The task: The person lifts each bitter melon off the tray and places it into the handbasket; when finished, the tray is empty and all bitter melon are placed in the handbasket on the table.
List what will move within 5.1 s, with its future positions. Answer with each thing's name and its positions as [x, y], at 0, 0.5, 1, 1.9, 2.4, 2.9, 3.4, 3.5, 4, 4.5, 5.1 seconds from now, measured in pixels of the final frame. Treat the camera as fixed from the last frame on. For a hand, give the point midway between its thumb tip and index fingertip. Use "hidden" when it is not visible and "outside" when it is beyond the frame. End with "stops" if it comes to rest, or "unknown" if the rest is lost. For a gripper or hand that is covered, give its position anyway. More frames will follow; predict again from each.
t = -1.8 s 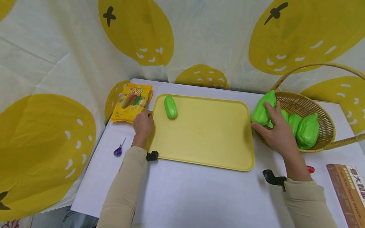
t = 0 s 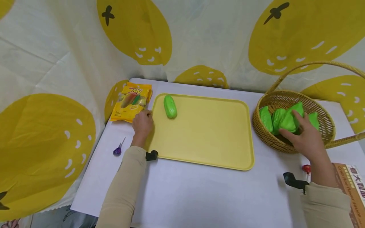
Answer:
green bitter melon: [291, 118] [292, 120] [289, 121] [290, 122] [291, 122] [288, 130] stops
right hand: [293, 118] [294, 119] [290, 121] [293, 120] [295, 120] [287, 115] [261, 114] [254, 115] [237, 117] [218, 118] [196, 120]

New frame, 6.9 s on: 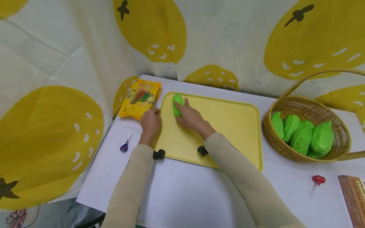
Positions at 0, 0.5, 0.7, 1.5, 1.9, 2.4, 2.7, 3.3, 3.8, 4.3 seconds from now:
green bitter melon: [178, 105] [175, 104] [175, 105] [177, 107] [178, 107] [186, 107] [194, 108] [208, 109] [230, 109] [248, 112]
right hand: [178, 110] [176, 110] [177, 110] [179, 112] [181, 113] [189, 115] [197, 117] [210, 120] [232, 120] [250, 121]

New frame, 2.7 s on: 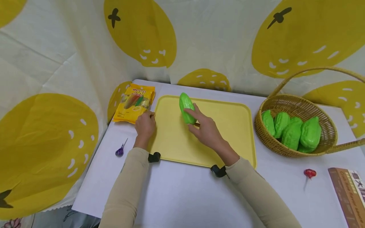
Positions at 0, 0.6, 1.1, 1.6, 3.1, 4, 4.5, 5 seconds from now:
green bitter melon: [187, 109] [200, 110] [221, 109] [239, 111] [289, 118] [283, 122] [282, 123] [280, 125]
right hand: [190, 118] [203, 120] [223, 119] [240, 120] [293, 121] [284, 126] stops

